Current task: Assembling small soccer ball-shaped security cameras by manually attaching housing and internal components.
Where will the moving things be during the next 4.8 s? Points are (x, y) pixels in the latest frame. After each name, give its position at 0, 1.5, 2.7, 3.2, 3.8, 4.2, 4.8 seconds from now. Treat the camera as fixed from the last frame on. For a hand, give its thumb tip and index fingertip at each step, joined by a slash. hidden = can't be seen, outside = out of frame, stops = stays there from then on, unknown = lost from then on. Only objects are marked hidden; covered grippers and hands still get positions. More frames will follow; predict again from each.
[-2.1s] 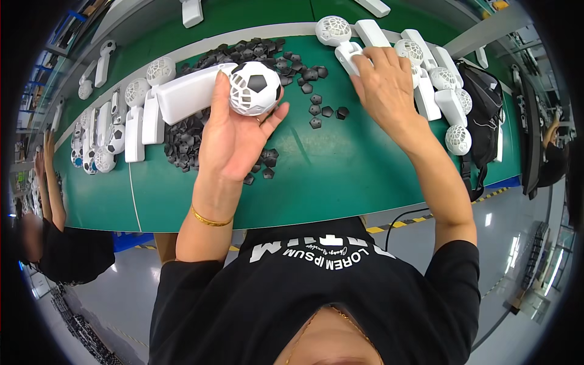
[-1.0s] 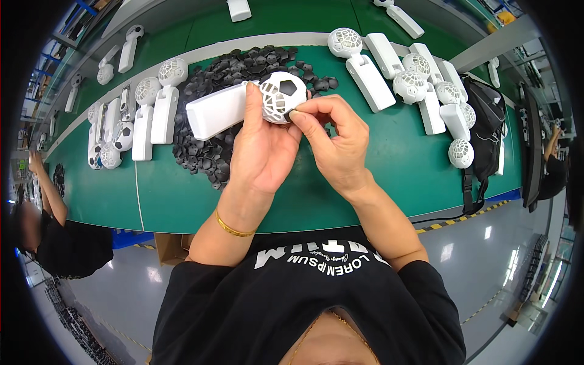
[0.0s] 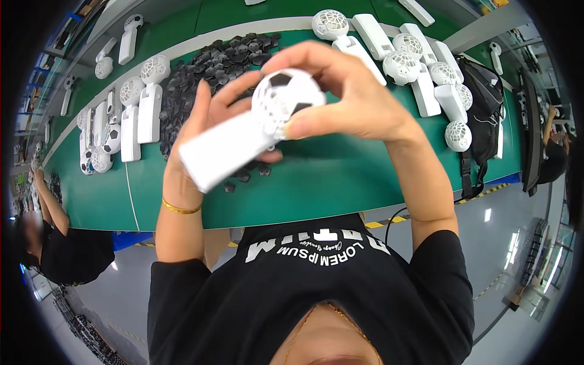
white soccer-ball device with handle: (255, 126) (268, 112) outside (412, 4) stops
white soccer-ball device with handle: (255, 2) (255, 2) (255, 2) outside (243, 68) (231, 66) (239, 68)
black pentagon panel: hidden hidden (312, 120) (312, 120) (312, 120) (308, 120) (266, 113)
left hand: (224, 86)/(265, 78) (293, 90)/(279, 69) outside outside (218, 74)/(252, 66) (222, 84)/(242, 71) (234, 86)/(247, 73)
right hand: (287, 131)/(267, 72) (293, 68)/(288, 64) outside outside (333, 89)/(334, 71) (316, 120)/(315, 111) (272, 113)/(269, 106)

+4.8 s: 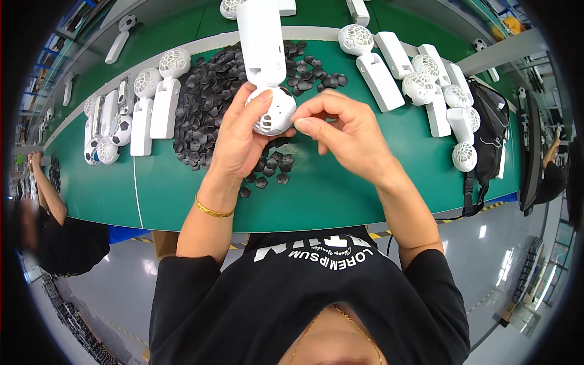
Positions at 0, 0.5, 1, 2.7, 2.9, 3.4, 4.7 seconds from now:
white soccer-ball device with handle: (266, 73) (272, 75) (242, 73) (242, 84) (241, 86) (249, 82) (355, 112)
black pentagon panel: (294, 122) (282, 117) (254, 97) hidden hidden hidden hidden
black pentagon panel: hidden hidden hidden (327, 88) (322, 89) (328, 83) (363, 94)
left hand: (263, 90)/(274, 79) (267, 91)/(279, 83) (224, 78)/(254, 74) (228, 83)/(257, 77) (226, 83)/(253, 77) (232, 69)/(266, 63) (326, 125)/(318, 49)
right hand: (300, 123)/(296, 115) (287, 115)/(294, 105) (290, 98)/(295, 94) (331, 93)/(334, 85) (328, 95)/(329, 86) (333, 91)/(336, 90) (368, 86)/(345, 59)

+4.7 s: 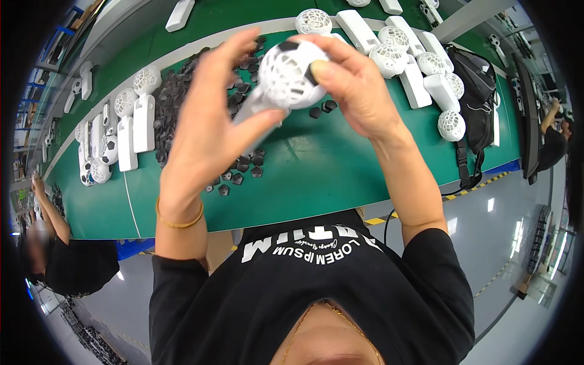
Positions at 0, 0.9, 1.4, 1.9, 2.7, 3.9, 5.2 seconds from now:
white soccer-ball device with handle: (278, 89) (254, 84) (272, 60) (297, 18) outside (419, 7) (419, 7)
white soccer-ball device with handle: (359, 3) (359, 3) (359, 3) (359, 3) outside (182, 84) (216, 84)
black pentagon panel: hidden (299, 64) (283, 34) outside hidden hidden hidden
black pentagon panel: hidden hidden hidden hidden hidden (265, 93) (237, 126)
left hand: (277, 111)/(256, 40) (267, 78)/(249, 50) (282, 53)/(261, 26) (301, 14)/outside outside (193, 92)/(201, 75) (225, 100)/(227, 80)
right hand: (312, 63)/(292, 43) (303, 68)/(305, 64) (286, 30)/(297, 30) outside outside (269, 95)/(277, 88) (238, 126)/(247, 106)

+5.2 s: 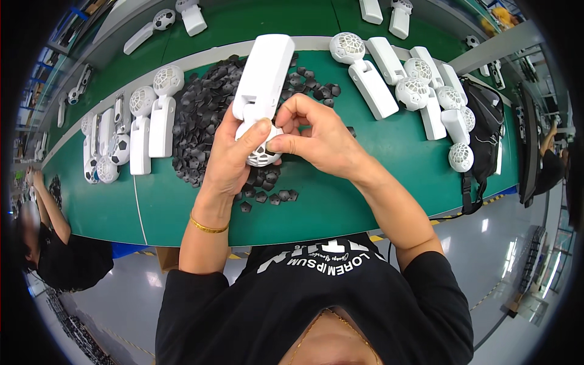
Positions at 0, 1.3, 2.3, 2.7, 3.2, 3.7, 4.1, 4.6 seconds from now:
white soccer-ball device with handle: (261, 102) (236, 96) (269, 109) (274, 111) (290, 107) (289, 118) (295, 138) (306, 130)
black pentagon panel: (270, 146) (254, 117) (267, 123) (270, 109) hidden hidden hidden hidden
black pentagon panel: hidden (273, 123) (284, 149) (293, 130) (305, 105) hidden hidden hidden
black pentagon panel: hidden hidden hidden (339, 127) (311, 137) (296, 148) hidden hidden
left hand: (263, 119)/(261, 96) (230, 98)/(241, 83) (243, 107)/(264, 92) (247, 97)/(274, 93) (252, 88)/(299, 86) (241, 101)/(283, 88) (241, 142)/(282, 138) (307, 150)/(297, 79)
right hand: (272, 146)/(282, 126) (279, 120)/(278, 113) (345, 131)/(352, 120) (342, 128)/(347, 124) (311, 141)/(322, 133) (300, 145)/(309, 97) (277, 159)/(286, 102) (343, 128)/(336, 115)

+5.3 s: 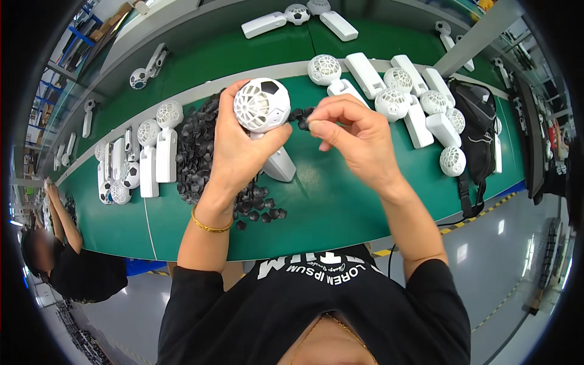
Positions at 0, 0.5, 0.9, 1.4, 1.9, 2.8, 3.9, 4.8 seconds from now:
white soccer-ball device with handle: (266, 120) (280, 101) (276, 62) (257, 26) (333, 8) stops
white soccer-ball device with handle: (333, 20) (333, 20) (333, 20) (367, 22) (279, 50) (193, 109) (237, 118) (210, 103)
white soccer-ball device with handle: (148, 68) (148, 68) (148, 68) (148, 68) (148, 68) hidden hidden (250, 26)
black pentagon panel: (308, 122) (290, 82) (289, 41) hidden hidden hidden hidden hidden
left hand: (289, 126)/(257, 86) (305, 91)/(265, 59) (295, 48)/(265, 20) (260, 35)/(242, 19) (248, 55)/(250, 38) (197, 123)/(220, 108) (238, 130)/(255, 118) (226, 127)/(235, 112)
right hand: (313, 128)/(310, 123) (292, 79)/(303, 74) (298, 37)/(308, 29) (377, 37)/(386, 24) (339, 51)/(327, 28) (310, 137)/(303, 129) (330, 154)/(333, 148) (262, 45)/(249, 20)

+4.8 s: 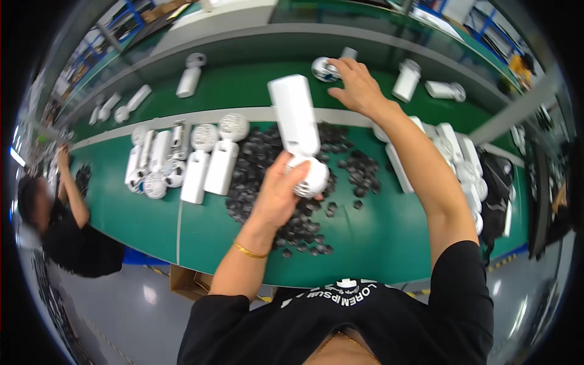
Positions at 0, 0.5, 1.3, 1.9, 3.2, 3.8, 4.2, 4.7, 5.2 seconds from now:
white soccer-ball device with handle: (299, 137) (305, 141) (301, 145) (318, 156) (335, 166) (329, 172) (328, 174) (318, 172) (328, 172)
white soccer-ball device with handle: (330, 68) (343, 66) (447, 218) stops
black pentagon panel: hidden hidden hidden (356, 200) (333, 199) (317, 209) (325, 206) (321, 205) (321, 205)
left hand: (305, 163)/(311, 149) (315, 180)/(320, 160) (293, 164)/(304, 143) (308, 170)/(319, 152) (327, 180)/(334, 166) (314, 191)/(318, 178) (315, 185)/(324, 176) (309, 187)/(314, 174) (312, 184)/(322, 174)
right hand: (336, 90)/(331, 62) (347, 79)/(341, 57) (443, 249)/(451, 229) (360, 205)/(368, 203) (336, 201)/(338, 192) (320, 210)/(328, 197) (328, 208)/(333, 206) (323, 205)/(331, 207) (370, 187)/(372, 177)

